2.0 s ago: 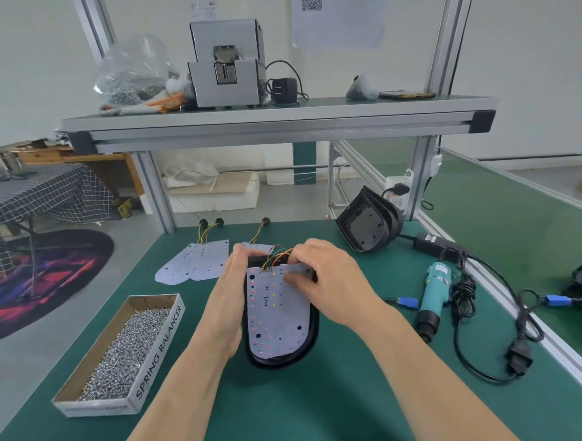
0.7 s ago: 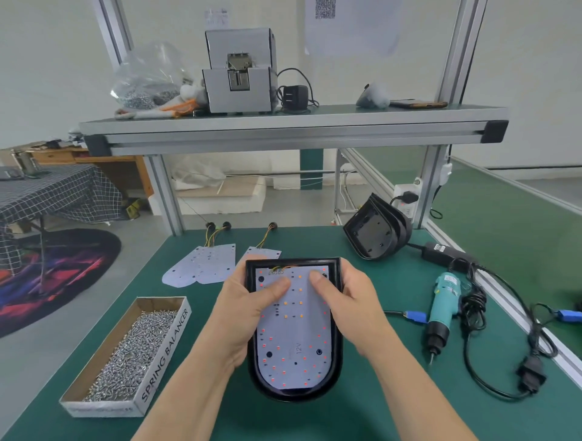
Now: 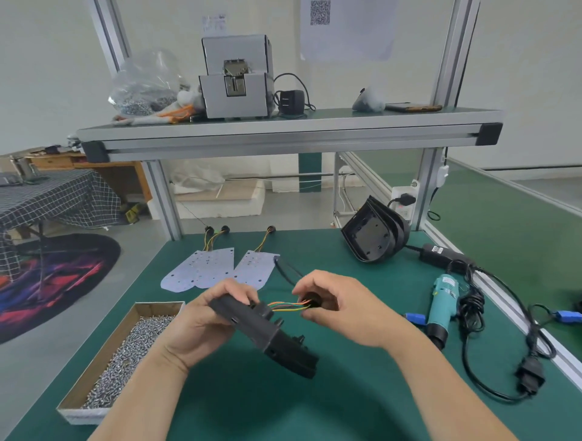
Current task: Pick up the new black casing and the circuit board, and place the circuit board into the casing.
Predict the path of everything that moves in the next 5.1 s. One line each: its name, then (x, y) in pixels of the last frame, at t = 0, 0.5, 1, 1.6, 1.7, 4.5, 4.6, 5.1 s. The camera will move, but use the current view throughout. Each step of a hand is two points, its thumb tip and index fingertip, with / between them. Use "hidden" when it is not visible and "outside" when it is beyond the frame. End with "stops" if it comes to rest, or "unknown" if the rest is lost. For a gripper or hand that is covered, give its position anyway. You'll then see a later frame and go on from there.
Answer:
black plastic casing: (266, 335) (250, 345) (243, 369) (233, 365) (241, 350) (271, 328) (281, 341) (309, 360)
left hand: (240, 319)/(244, 303) (226, 303)/(235, 289) (267, 291)/(266, 291) (250, 313)/(237, 317) (254, 308)/(247, 309) unknown
right hand: (307, 312)/(296, 295) (291, 293)/(306, 303) (273, 292)/(278, 303) (281, 282)/(296, 299) (291, 281)/(298, 291) (299, 303)/(325, 308) (303, 314)/(317, 313) (318, 311)/(314, 313)

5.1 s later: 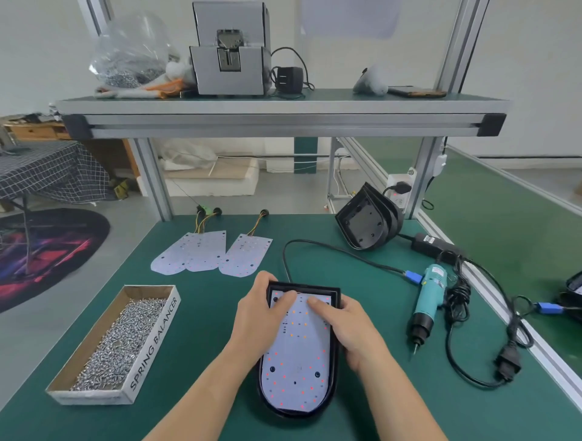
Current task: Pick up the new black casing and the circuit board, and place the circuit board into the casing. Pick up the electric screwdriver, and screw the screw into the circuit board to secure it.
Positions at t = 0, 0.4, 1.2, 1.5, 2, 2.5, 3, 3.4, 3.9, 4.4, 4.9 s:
black plastic casing: (299, 350) (295, 343) (294, 345) (294, 345) (294, 344) (297, 344) (305, 339) stops
white LED circuit board with cable: (298, 350) (293, 345) (289, 348) (289, 347) (290, 346) (295, 346) (302, 338) stops
teal electric screwdriver: (429, 300) (429, 300) (429, 300) (429, 300) (429, 300) (429, 300) (431, 295) (468, 295) (443, 266) (450, 263) (455, 263)
small silver screw: hidden hidden hidden hidden hidden hidden (234, 281) (297, 295) (332, 333) (328, 323) (329, 320)
left hand: (291, 290)/(276, 293) (286, 288)/(273, 293) (241, 275)/(237, 284) (142, 301)/(155, 302) (143, 312)/(147, 318) (137, 301)/(140, 309) (235, 276)/(238, 277) (296, 298)/(305, 296) (328, 322)/(333, 321) (327, 325)/(327, 323) (328, 324)/(328, 320)
right hand: (309, 299)/(305, 300) (301, 300)/(300, 298) (302, 307)/(311, 307) (301, 304)/(310, 306) (301, 307)/(311, 309) (304, 301)/(313, 297) (412, 305)/(446, 291) (452, 272)/(442, 276) (423, 238)/(425, 246) (412, 236)/(418, 249) (418, 236)/(421, 251)

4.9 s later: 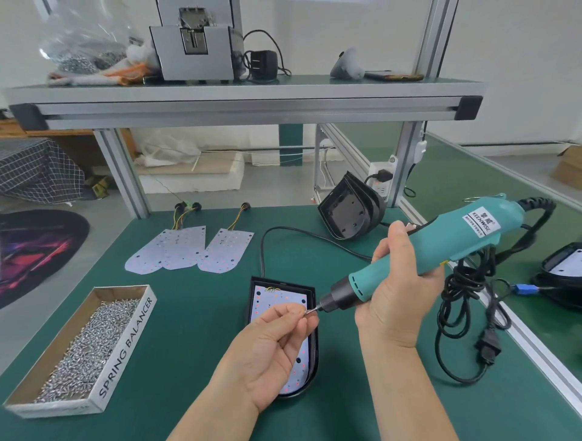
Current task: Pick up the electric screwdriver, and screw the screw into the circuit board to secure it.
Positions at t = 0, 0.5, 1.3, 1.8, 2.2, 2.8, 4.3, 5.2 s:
teal electric screwdriver: (429, 248) (430, 248) (426, 244) (391, 234) (365, 240) (359, 245) (385, 265) (391, 295)
small silver screw: (306, 313) (308, 308) (305, 302) (309, 300) (304, 308) (302, 311) hidden hidden
left hand: (305, 317)/(305, 313) (303, 320)/(301, 310) (290, 315)/(293, 310) (262, 291)/(243, 315) (276, 322)/(269, 327) (278, 319)/(267, 327) (209, 338)/(223, 322) (261, 352)/(277, 351)
right hand: (393, 222)/(396, 237) (394, 224)/(396, 236) (387, 220)/(386, 231) (362, 218)/(363, 228) (339, 229)/(342, 240) (335, 232)/(338, 244) (360, 240)/(361, 255) (362, 254)/(358, 279)

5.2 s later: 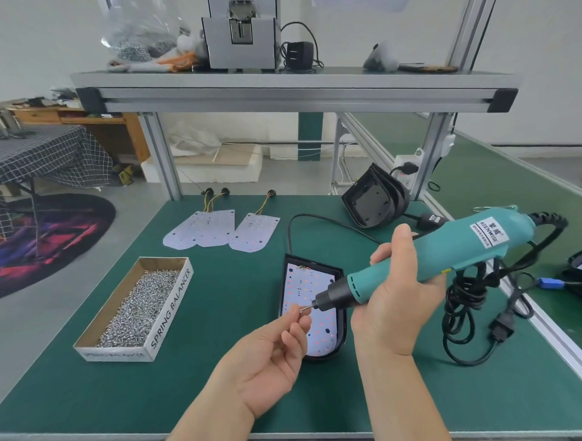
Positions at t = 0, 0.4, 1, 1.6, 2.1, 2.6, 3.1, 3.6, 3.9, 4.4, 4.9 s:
teal electric screwdriver: (432, 256) (440, 254) (451, 253) (384, 266) (373, 260) (383, 259) (427, 250) (440, 237) (442, 239) (442, 239) (434, 218)
small silver screw: (303, 309) (308, 310) (330, 311) (312, 334) (312, 331) hidden hidden hidden hidden hidden hidden
small silver screw: hidden hidden hidden hidden hidden hidden hidden (304, 294) (309, 294) (313, 296) (317, 274)
left hand: (301, 312)/(313, 314) (306, 313)/(314, 314) (272, 274)/(273, 293) (297, 311)/(277, 312) (296, 312)/(273, 315) (301, 310)/(279, 316) (264, 294)/(276, 286) (304, 284)/(311, 290) (309, 284)/(310, 292) (308, 283)/(311, 296) (265, 257)/(270, 273)

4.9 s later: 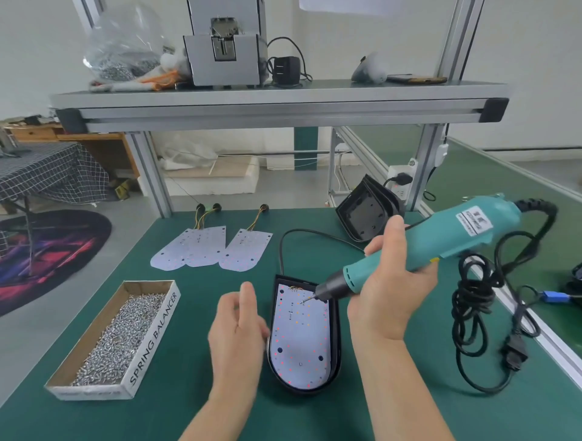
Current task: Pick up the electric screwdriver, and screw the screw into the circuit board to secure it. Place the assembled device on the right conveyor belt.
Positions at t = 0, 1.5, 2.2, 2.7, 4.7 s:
black plastic casing: (305, 333) (305, 333) (302, 332) (300, 319) hidden
white LED circuit board with cable: (301, 335) (301, 335) (299, 335) (299, 320) hidden
teal electric screwdriver: (426, 242) (318, 225) (392, 256) (375, 311) (375, 311)
small silver screw: (303, 303) (278, 298) hidden hidden hidden
left hand: (250, 281)/(258, 298) (288, 316)/(279, 328) (288, 320)/(285, 324) (283, 308)/(282, 318) unknown
right hand: (395, 219)/(387, 237) (294, 221)/(301, 239) (375, 233)/(400, 237) (384, 251)/(387, 270) unknown

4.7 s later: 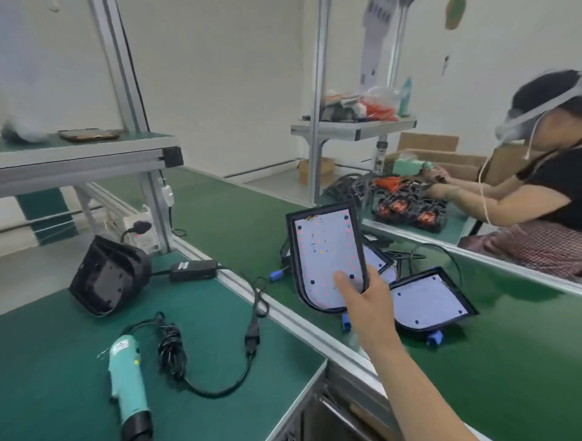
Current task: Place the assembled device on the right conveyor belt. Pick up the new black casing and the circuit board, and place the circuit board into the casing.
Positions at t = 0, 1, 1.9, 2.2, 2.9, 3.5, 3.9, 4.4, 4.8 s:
black plastic casing: (103, 278) (103, 278) (103, 278) (103, 278) (89, 275) outside outside outside outside

